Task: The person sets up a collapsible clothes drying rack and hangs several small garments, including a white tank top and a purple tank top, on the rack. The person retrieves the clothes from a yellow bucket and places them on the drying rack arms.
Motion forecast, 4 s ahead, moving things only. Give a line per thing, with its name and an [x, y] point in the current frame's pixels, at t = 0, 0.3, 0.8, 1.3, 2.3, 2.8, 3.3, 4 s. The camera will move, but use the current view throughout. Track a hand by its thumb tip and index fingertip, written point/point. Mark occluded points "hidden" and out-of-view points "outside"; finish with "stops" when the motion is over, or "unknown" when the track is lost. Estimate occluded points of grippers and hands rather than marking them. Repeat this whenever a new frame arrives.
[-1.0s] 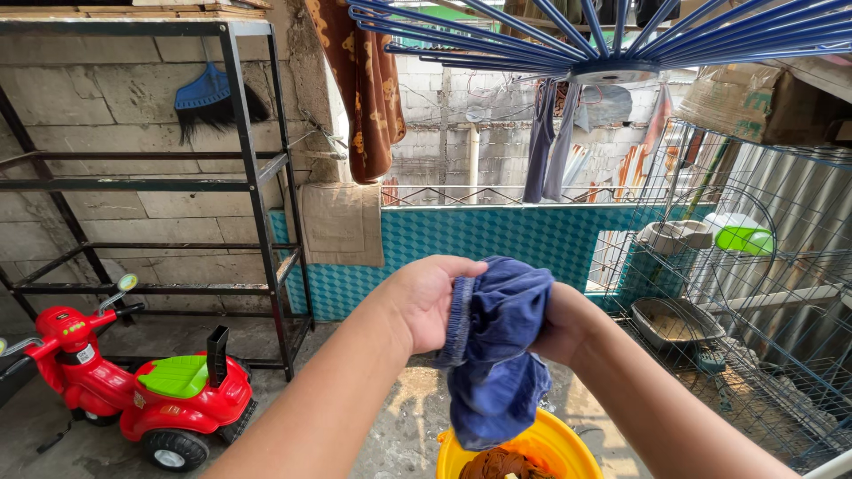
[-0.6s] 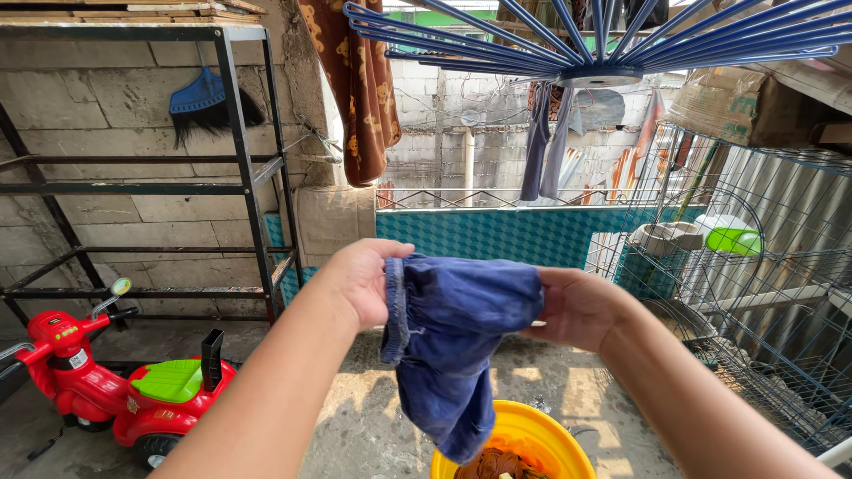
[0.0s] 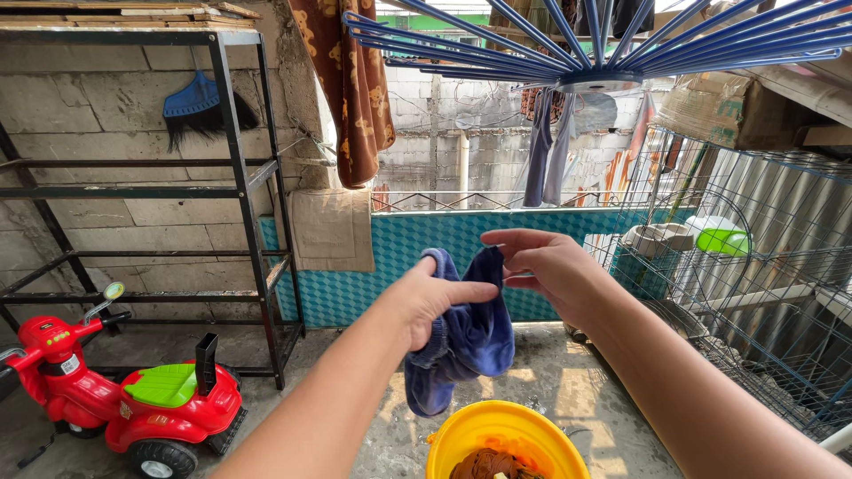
blue shorts: [462, 335] [475, 360] [444, 359] [441, 367] [424, 332] [460, 326] [458, 364] [435, 346]
left hand: [491, 289]/[453, 268] [487, 311]/[476, 286] [444, 302]/[440, 293] [423, 283]/[429, 280] [329, 198]/[369, 228] [439, 193]/[446, 215] [415, 332]/[434, 310] [393, 320]/[387, 313]
right hand: [507, 265]/[485, 239] [497, 274]/[483, 242] [482, 307]/[476, 266] [477, 294]/[469, 301] [570, 311]/[574, 316] [467, 262]/[472, 259] [514, 251]/[512, 258] [480, 240]/[461, 245]

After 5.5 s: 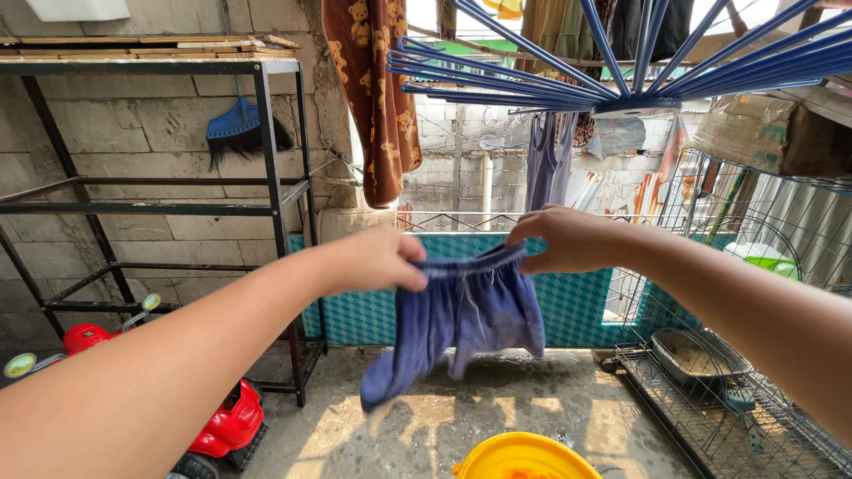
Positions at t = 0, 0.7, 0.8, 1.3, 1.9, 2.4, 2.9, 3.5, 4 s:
blue shorts: [459, 313] [429, 304] [426, 290] [436, 322] [405, 341] [390, 328] [370, 304] [459, 310] [397, 306]
blue radial drying rack: [636, 104] [636, 104] [636, 104] [636, 104] [636, 104] [636, 104] [652, 108] [659, 111] [694, 105]
left hand: [418, 286]/[421, 280] [450, 206]/[457, 204] [445, 204]/[453, 202] [437, 204]/[443, 193] [374, 225]/[376, 225] [335, 242]/[340, 243] [294, 231]/[299, 227] [385, 232]/[389, 229] [350, 233]/[358, 225]
right hand: [518, 272]/[504, 242] [519, 321]/[503, 339] [515, 340]/[501, 362] [482, 358]/[477, 370] [496, 340]/[501, 345] [491, 226]/[507, 185] [459, 130]/[496, 36] [574, 208]/[584, 137] [474, 183]/[486, 93]

